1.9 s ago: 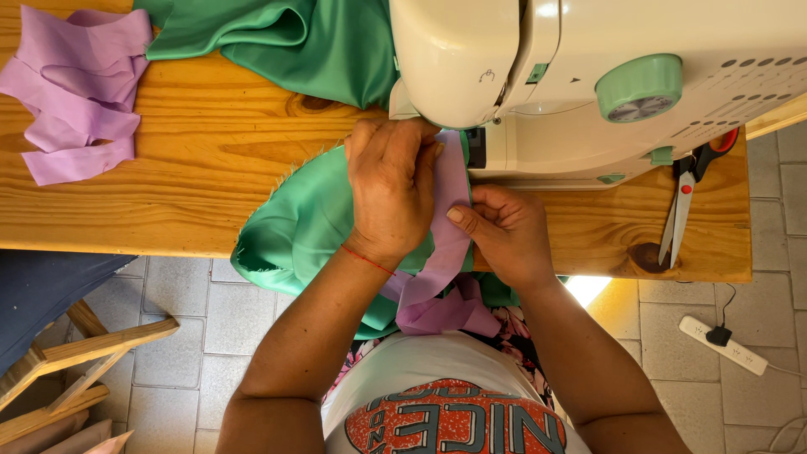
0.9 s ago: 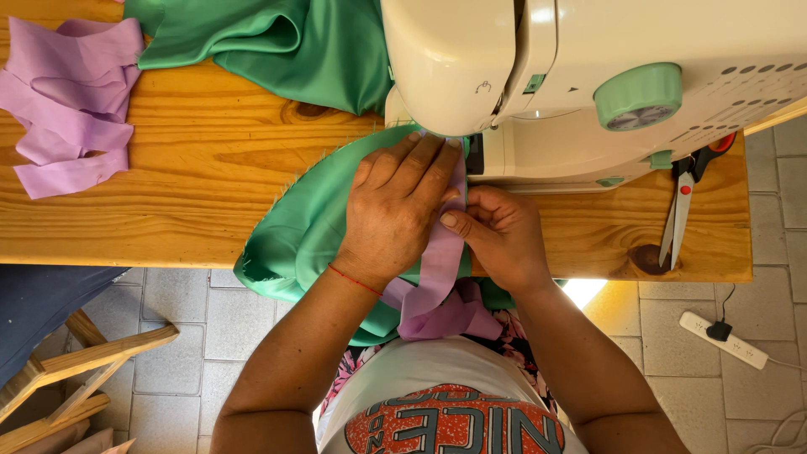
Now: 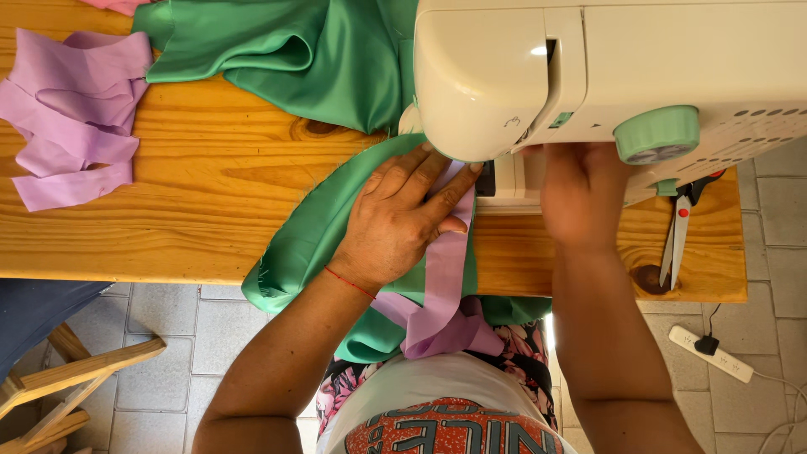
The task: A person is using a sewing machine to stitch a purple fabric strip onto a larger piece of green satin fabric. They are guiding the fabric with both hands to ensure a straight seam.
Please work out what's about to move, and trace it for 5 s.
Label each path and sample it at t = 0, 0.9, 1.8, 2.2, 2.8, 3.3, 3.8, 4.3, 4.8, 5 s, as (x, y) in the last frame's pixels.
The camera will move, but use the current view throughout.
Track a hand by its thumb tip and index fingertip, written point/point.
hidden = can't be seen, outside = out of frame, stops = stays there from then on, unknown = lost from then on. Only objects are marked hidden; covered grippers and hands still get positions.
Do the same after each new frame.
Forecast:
green satin fabric piece: (322, 233) (320, 237) (315, 241) (316, 249) (315, 240) (316, 229) stops
purple fabric strip: (446, 262) (444, 268) (448, 274) (452, 269) (447, 265) (448, 249) stops
left hand: (472, 226)/(475, 167) (470, 230)/(469, 166) (432, 195)/(454, 179) (445, 216)/(460, 178) (453, 225)/(454, 178) stops
right hand: (554, 124)/(534, 124) (541, 128)/(545, 113) (450, 251)/(461, 261) (450, 249)/(462, 261) (452, 253)/(457, 264) (452, 255)/(451, 253) (453, 257)/(452, 255) (451, 256)/(451, 256) (455, 257)/(457, 260) (456, 262)/(457, 263)

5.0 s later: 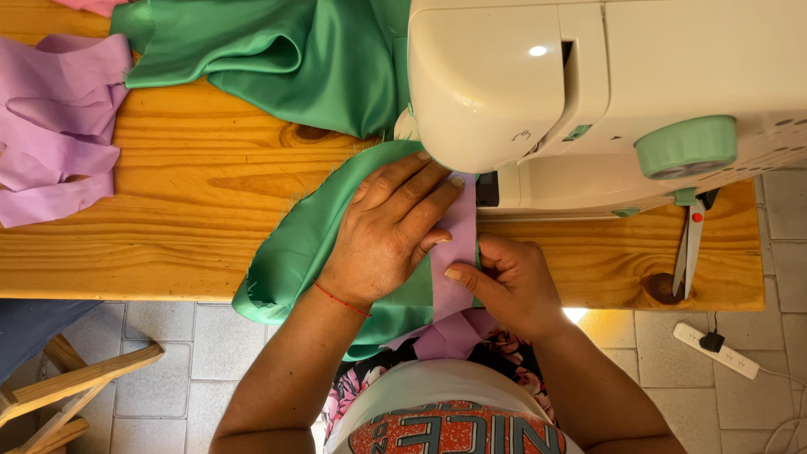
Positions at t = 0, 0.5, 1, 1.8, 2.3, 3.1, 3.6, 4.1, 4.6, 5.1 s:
green satin fabric piece: (313, 240) (312, 242) (313, 240) (315, 240) (315, 236) (324, 250) (330, 244) (343, 236) (311, 241) (310, 239)
purple fabric strip: (453, 255) (453, 257) (453, 256) (454, 255) (454, 256) (450, 289) (457, 287) (462, 297) (459, 266) (460, 272)
left hand: (457, 238)/(461, 186) (460, 240)/(461, 183) (463, 241)/(461, 180) (465, 237)/(461, 176) (469, 240)/(461, 170) (441, 272)/(476, 245) (443, 271)/(479, 247) (461, 292)/(475, 278) (441, 256)/(468, 217) (450, 265)/(471, 191)
right hand: (459, 272)/(461, 273) (455, 277)/(459, 273) (452, 284)/(459, 275) (456, 272)/(462, 277) (459, 266)/(462, 269) (456, 294)/(461, 278) (459, 255)/(447, 250) (466, 265)/(437, 262) (457, 265)/(480, 285) (504, 254)/(476, 230)

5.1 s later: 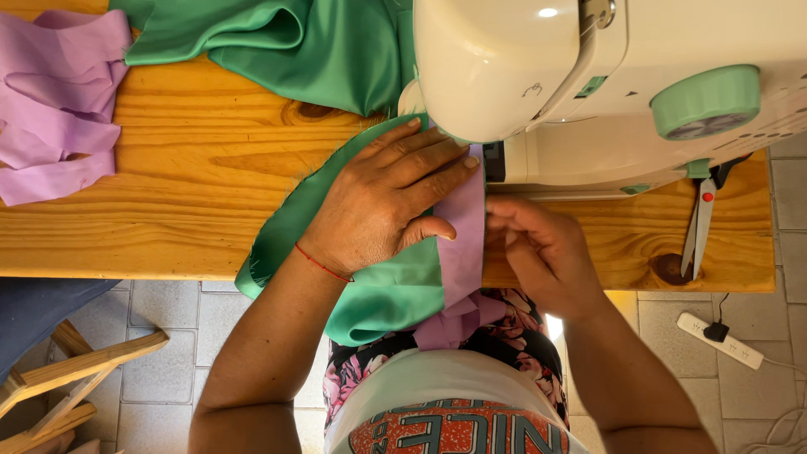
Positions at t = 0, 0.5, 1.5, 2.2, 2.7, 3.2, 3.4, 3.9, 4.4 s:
left hand: (452, 238)/(473, 164) (443, 198)/(473, 169) (452, 223)/(467, 161) (450, 218)/(465, 159) (452, 215)/(466, 156) (450, 210)/(464, 152) (448, 214)/(466, 155) (443, 233)/(464, 168) (440, 227)/(463, 165)
right hand: (507, 231)/(479, 207) (480, 204)/(469, 212) (471, 223)/(469, 221) (467, 220)/(467, 220) (466, 213)/(468, 214) (465, 205)/(469, 209) (464, 206)/(466, 208) (478, 215)/(468, 213) (479, 214)/(465, 210)

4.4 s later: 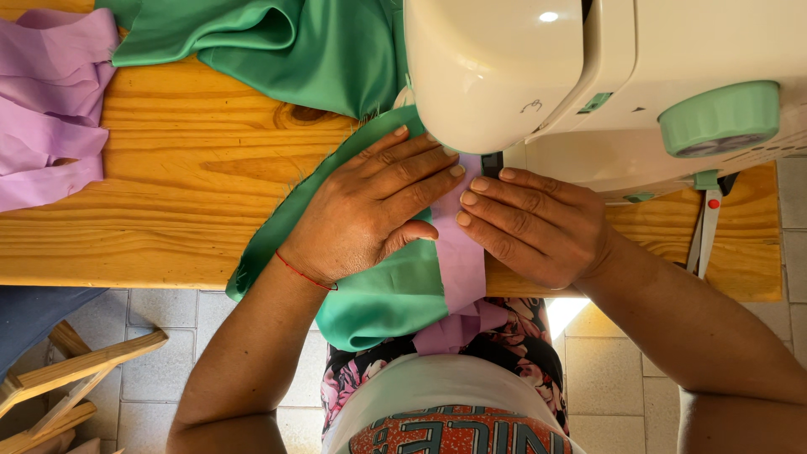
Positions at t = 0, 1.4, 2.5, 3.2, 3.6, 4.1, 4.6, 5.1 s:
green satin fabric piece: (293, 212) (283, 209) (307, 212) (310, 210) stops
left hand: (434, 239)/(459, 174) (434, 222)/(454, 160) (449, 263)/(463, 186) (434, 201)/(466, 178) (448, 208)/(468, 194) (445, 215)/(467, 199) (424, 216)/(461, 183) (420, 196)/(462, 172)
right hand: (475, 224)/(460, 220) (462, 205)/(462, 206) (475, 215)/(467, 216) (471, 201)/(470, 206) (492, 196)/(485, 207) (492, 193)/(485, 203) (477, 198)/(476, 206) (477, 196)/(478, 204)

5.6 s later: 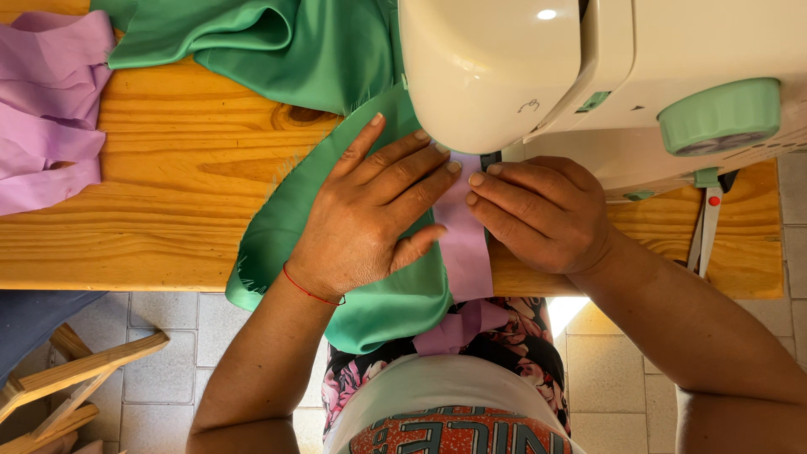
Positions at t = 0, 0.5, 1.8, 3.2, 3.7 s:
left hand: (443, 228)/(456, 168) (452, 252)/(452, 162) (438, 218)/(464, 195) (437, 199)/(459, 166) (434, 190)/(456, 160)
right hand: (477, 195)/(474, 201) (473, 194)/(471, 196) (496, 196)/(491, 206) (477, 196)/(478, 205) (473, 189)/(478, 200)

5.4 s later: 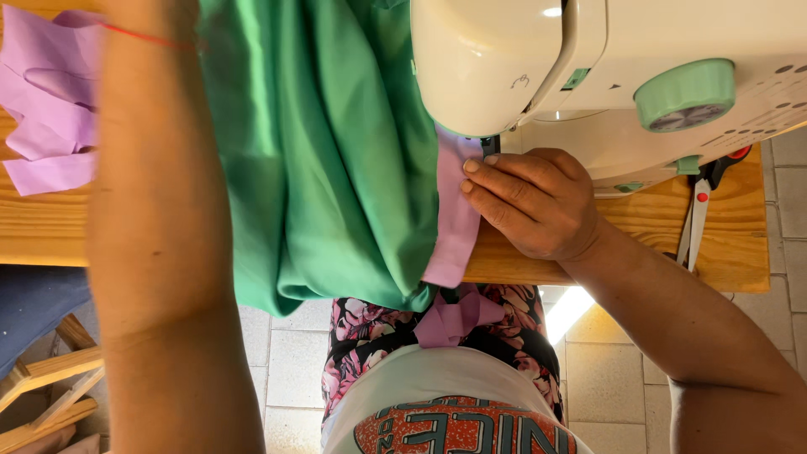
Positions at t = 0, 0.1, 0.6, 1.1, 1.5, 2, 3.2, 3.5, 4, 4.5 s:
green satin fabric piece: (322, 164) (326, 166) (288, 145) (302, 141) stops
right hand: (473, 196)/(460, 188) (469, 190)/(461, 189) (464, 186)/(462, 196) (473, 190)/(466, 200) (486, 185)/(472, 195) (487, 182)/(477, 194) (481, 190)/(480, 201) (480, 188)/(478, 205) (472, 186)/(466, 195) (472, 184)/(468, 192)

